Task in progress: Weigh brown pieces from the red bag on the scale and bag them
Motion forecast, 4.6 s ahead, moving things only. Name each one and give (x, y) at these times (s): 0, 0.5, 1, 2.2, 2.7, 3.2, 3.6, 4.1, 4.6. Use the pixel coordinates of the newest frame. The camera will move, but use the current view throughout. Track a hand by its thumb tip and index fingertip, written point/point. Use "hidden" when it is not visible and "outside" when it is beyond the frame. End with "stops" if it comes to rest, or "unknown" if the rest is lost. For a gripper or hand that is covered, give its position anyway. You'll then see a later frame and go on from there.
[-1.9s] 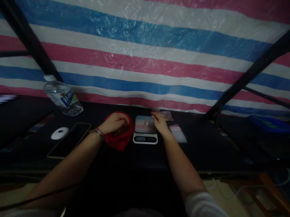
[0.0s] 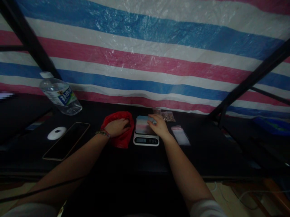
small clear cup: (153, 122) (153, 121) (155, 119) (165, 115) (164, 115) (164, 115) (164, 115) (162, 116) (161, 115)
left hand: (130, 127)/(128, 125) (129, 123)/(127, 125) (130, 122)/(125, 125) (157, 126)/(152, 125) (155, 125)/(152, 125) (153, 122)/(152, 124) (158, 162)/(157, 145) (145, 130)/(143, 126) (147, 127)/(146, 125)
right hand: (149, 121)/(148, 116) (149, 121)/(148, 115) (152, 119)/(151, 113) (162, 112)/(162, 109) (162, 113)/(162, 110) (161, 113)/(161, 110) (161, 113)/(161, 110) (160, 115)/(159, 110) (158, 116)/(158, 111)

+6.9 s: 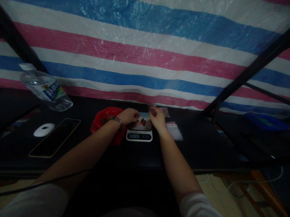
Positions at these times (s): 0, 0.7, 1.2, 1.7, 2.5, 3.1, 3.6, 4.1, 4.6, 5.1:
small clear cup: (153, 112) (153, 112) (153, 112) (153, 112) (153, 113) (153, 112) (154, 114) (150, 120) (149, 119) (149, 114)
handful of brown pieces: (143, 122) (143, 122) (143, 122) (143, 122) (143, 122) (143, 122) (143, 122) (142, 119) (142, 117) (144, 109)
left hand: (137, 118)/(139, 118) (121, 123)/(120, 126) (151, 152)/(150, 137) (154, 154)/(150, 137) (118, 141)/(115, 139) (127, 121)/(128, 121) (137, 119)/(137, 119) (145, 126)/(145, 123) (144, 122)/(147, 120) (144, 110)/(147, 109)
right hand: (150, 112)/(150, 108) (150, 112)/(150, 108) (151, 112)/(150, 108) (150, 112)/(150, 108) (150, 112)/(149, 108) (150, 113)/(150, 107) (151, 117)/(150, 111) (151, 123)/(149, 117) (148, 123)/(145, 118) (147, 118)/(145, 110)

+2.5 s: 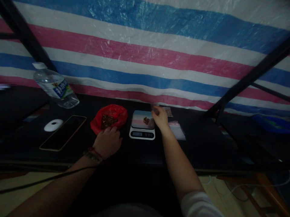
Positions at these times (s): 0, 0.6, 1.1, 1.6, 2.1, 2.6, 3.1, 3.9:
small clear cup: (156, 112) (156, 110) (157, 113) (153, 119) (152, 118) (152, 113) (159, 121) (161, 118)
handful of brown pieces: (146, 121) (146, 121) (146, 121) (146, 118) (146, 116) (149, 108) (159, 121) (162, 118)
left hand: (122, 138)/(119, 136) (130, 119)/(131, 119) (140, 117)/(140, 118) (148, 124)/(147, 122) (147, 120)/(150, 119) (148, 108)/(150, 108) (148, 122)/(148, 121) (147, 113)/(148, 112)
right hand: (153, 111)/(153, 107) (153, 112)/(153, 106) (154, 115)/(153, 109) (154, 121)/(151, 115) (151, 121)/(147, 117) (150, 117)/(148, 109) (160, 125)/(157, 120) (160, 122)/(158, 115)

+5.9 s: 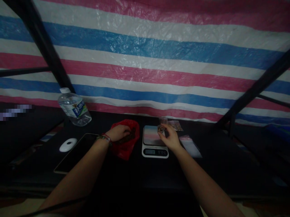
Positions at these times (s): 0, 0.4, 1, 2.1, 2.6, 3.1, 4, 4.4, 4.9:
small clear cup: (161, 130) (159, 132) (138, 133) (140, 136) (144, 131) (145, 131) (148, 130) (145, 133) (146, 130)
handful of brown pieces: (161, 130) (159, 132) (140, 135) (141, 136) (145, 132) (146, 131) (148, 130) (145, 134) (147, 131)
left hand: (129, 133)/(131, 134) (127, 122)/(125, 125) (128, 120)/(129, 122) (136, 122)/(141, 121) (130, 127)/(129, 131) (132, 138)/(135, 138) (133, 134)/(134, 133) (141, 130)/(143, 126) (137, 127)/(137, 128)
right hand: (160, 133)/(160, 125) (157, 134)/(157, 125) (135, 136)/(136, 130) (134, 139)/(137, 133) (139, 135)/(142, 128) (140, 135)/(143, 128) (144, 133)/(146, 126) (140, 137)/(141, 131) (143, 134)/(146, 125)

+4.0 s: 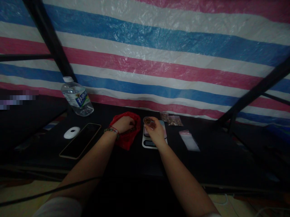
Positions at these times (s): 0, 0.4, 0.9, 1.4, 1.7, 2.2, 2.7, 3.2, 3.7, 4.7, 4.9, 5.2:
small clear cup: (149, 122) (146, 126) (147, 123) (148, 122) (148, 123) (146, 125) (151, 122) (153, 120) (150, 122) (158, 127) stops
handful of brown pieces: (149, 123) (146, 126) (148, 123) (149, 123) (149, 123) (146, 125) (151, 122) (153, 120) (150, 122) (158, 126) stops
left hand: (134, 126)/(135, 126) (142, 122)/(144, 118) (138, 119)/(138, 120) (133, 130)/(136, 130) (132, 129)/(134, 130) (133, 123)/(135, 124) (135, 122)/(140, 121) (142, 125)/(141, 126) (146, 119)/(146, 119) (132, 127)/(136, 129) stops
right hand: (145, 125)/(147, 119) (141, 129)/(143, 123) (144, 126)/(147, 117) (145, 125)/(147, 117) (144, 126)/(146, 118) (143, 128)/(144, 121) (147, 124)/(149, 118) (149, 123)/(151, 117) (147, 125)/(148, 119) (157, 130)/(158, 121) (161, 124)/(162, 117) (168, 119)/(168, 117)

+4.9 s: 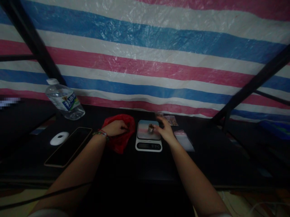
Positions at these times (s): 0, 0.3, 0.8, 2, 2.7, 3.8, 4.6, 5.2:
small clear zip bag: (184, 140) (184, 140) (184, 140) (181, 138) (146, 128) (139, 130) stops
left hand: (127, 130)/(128, 132) (127, 130)/(128, 131) (128, 131)/(130, 131) (129, 128)/(131, 130) (134, 127)/(140, 125) (138, 127)/(136, 130) stops
right hand: (155, 126)/(156, 118) (162, 120)/(162, 118) (161, 121)/(161, 119) (177, 142)/(179, 143) (152, 123)/(149, 126) (138, 128)/(136, 126) (137, 128)/(136, 125) (136, 130)/(135, 125)

